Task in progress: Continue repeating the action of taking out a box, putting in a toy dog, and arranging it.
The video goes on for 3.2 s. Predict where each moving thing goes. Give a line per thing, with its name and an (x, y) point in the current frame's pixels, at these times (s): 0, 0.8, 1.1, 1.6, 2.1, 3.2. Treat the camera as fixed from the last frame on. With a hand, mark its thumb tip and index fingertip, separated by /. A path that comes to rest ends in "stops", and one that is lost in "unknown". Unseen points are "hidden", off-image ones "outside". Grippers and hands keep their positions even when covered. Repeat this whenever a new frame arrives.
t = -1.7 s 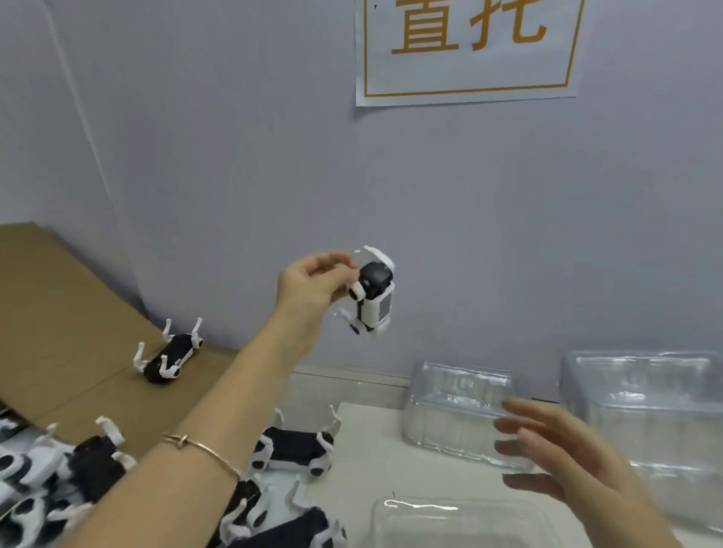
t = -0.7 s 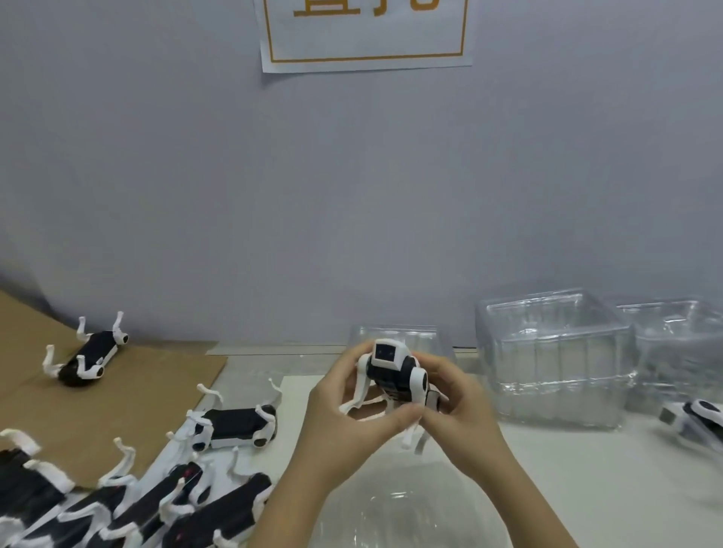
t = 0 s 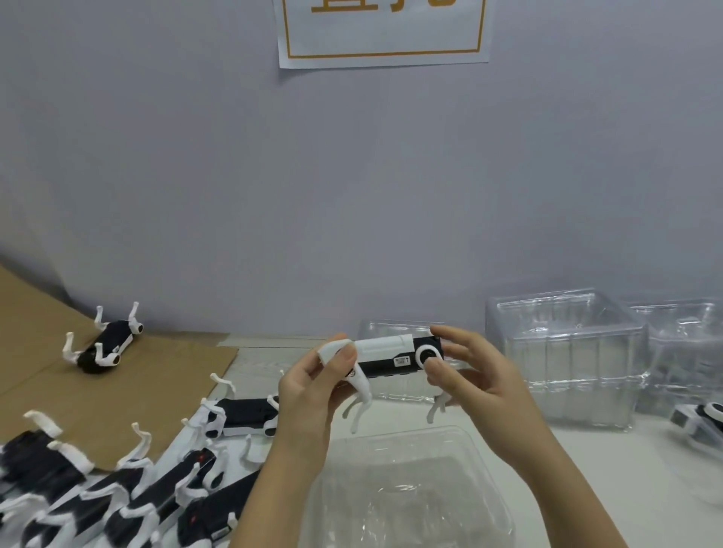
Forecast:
black and white toy robot dog: (384, 357) (449, 355) (456, 347) (405, 461) (408, 482) (406, 393)
clear plastic tray: (409, 492) (409, 492) (409, 492) outside (423, 539) (406, 402)
left hand: (353, 352)/(356, 343) (393, 370)/(392, 331) (402, 386)/(399, 341) outside/(345, 399) outside/(369, 415) (320, 356)/(335, 333)
right hand: (433, 367)/(427, 325) (428, 366)/(431, 331) (461, 363)/(442, 326) (417, 462)/(383, 422) (409, 482)/(377, 452) (443, 396)/(459, 363)

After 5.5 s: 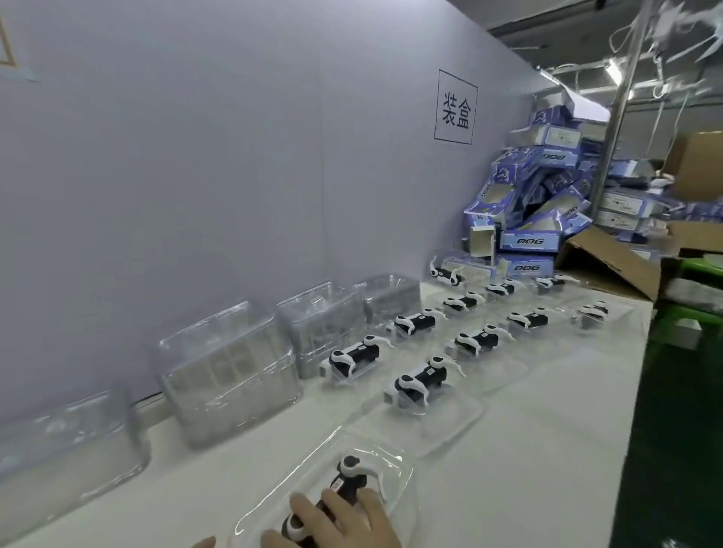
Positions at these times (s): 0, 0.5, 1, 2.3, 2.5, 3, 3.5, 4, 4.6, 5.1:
stack of clear plastic trays: (62, 463) (62, 463) (62, 463) outside outside (15, 493) (41, 485) outside outside outside

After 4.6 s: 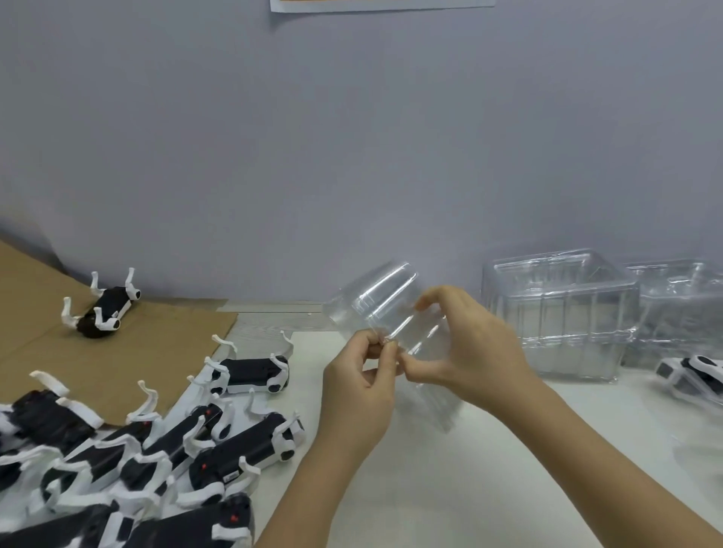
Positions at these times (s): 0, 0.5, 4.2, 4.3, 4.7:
black and white toy robot dog: (104, 311) (104, 311) hidden hidden (460, 320)
clear plastic tray: (382, 345) (395, 359) hidden (446, 502) (446, 502)
stack of clear plastic trays: (393, 328) (405, 337) (403, 344) stops
right hand: (396, 362)/(413, 306) (406, 380)/(419, 287) unknown

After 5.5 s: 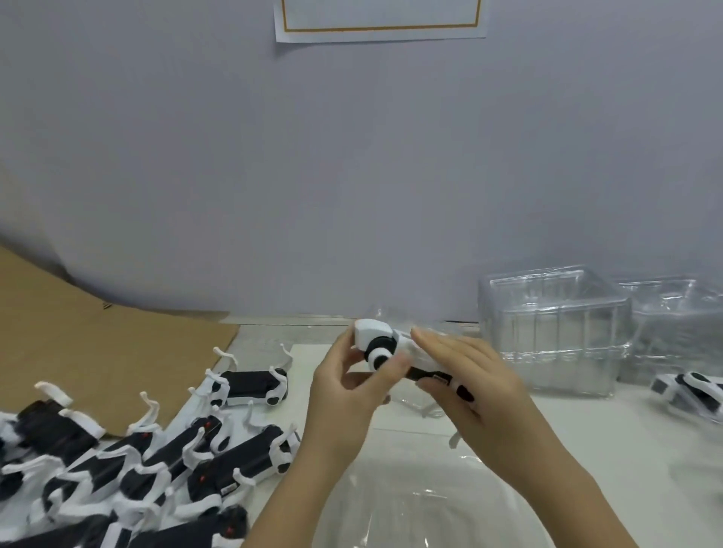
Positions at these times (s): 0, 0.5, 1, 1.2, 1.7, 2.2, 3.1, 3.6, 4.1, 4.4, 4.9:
black and white toy robot dog: (409, 359) (395, 352) (449, 347) (442, 387) (424, 499) (426, 462) (429, 402) (424, 403) (419, 387) (442, 416) (607, 452)
clear plastic tray: (427, 495) (427, 495) (427, 495) (427, 495) (431, 530) (427, 492) (440, 414) (443, 411) (422, 384) (447, 420) (603, 465)
left hand: (412, 360)/(391, 328) (373, 342)/(373, 337) (363, 382)/(370, 337) outside/(377, 407) outside/(363, 422) (398, 433)/(356, 376) (411, 409)/(392, 352) (432, 423)/(426, 392) (407, 389)/(349, 317) (424, 415)/(380, 351) unknown
right hand: (423, 380)/(413, 324) (422, 385)/(430, 322) (457, 360)/(439, 326) (447, 405)/(450, 349) (427, 487)/(400, 448) (459, 433)/(450, 402) (427, 423)/(374, 425) (411, 411)/(376, 432) (446, 387)/(493, 322) (473, 394)/(490, 336) unknown

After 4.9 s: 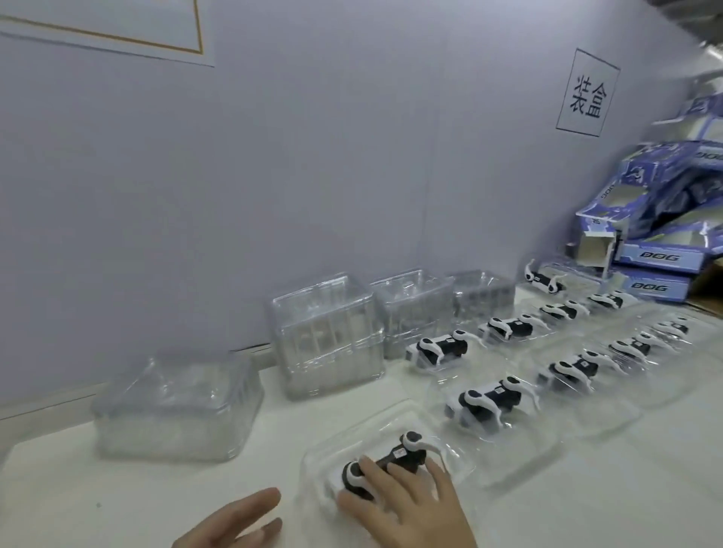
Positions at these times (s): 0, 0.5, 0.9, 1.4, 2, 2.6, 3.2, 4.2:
black and white toy robot dog: (349, 434) (458, 410) (497, 391) (447, 407) hidden hidden hidden hidden
clear plastic tray: (351, 446) (458, 427) (492, 413) (438, 414) hidden hidden hidden hidden
stack of clear plastic trays: (181, 404) (181, 404) (181, 404) (181, 404) (103, 397) outside outside outside

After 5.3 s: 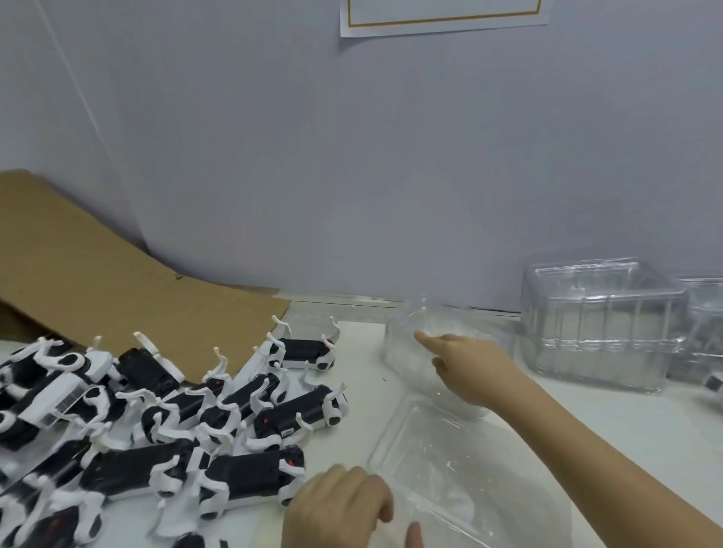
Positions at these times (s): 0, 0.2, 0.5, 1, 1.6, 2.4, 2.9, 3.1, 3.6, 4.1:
stack of clear plastic trays: (441, 348) (441, 337) (473, 306) stops
clear plastic tray: (469, 480) (475, 469) (441, 404) (454, 391) stops
black and white toy robot dog: (302, 351) (302, 351) (302, 351) (312, 345) (464, 292) (434, 317) (444, 317) (430, 318) (439, 317) (441, 318)
left hand: (405, 491)/(381, 516) (461, 491)/(458, 487) (457, 439)/(435, 381) (339, 338)/(324, 347) (442, 277)/(446, 286) (445, 321)/(422, 303) (454, 336)/(423, 284) (462, 322)/(417, 300) (449, 312)/(418, 305) (435, 304)/(422, 302)
right hand: (440, 352)/(415, 323) (447, 364)/(424, 323) (442, 335)/(436, 297) (464, 432)/(451, 360) (442, 319)/(473, 274) (433, 345)/(454, 279) (441, 349)/(444, 296) (440, 343)/(436, 295) (453, 339)/(449, 286) (451, 340)/(449, 287)

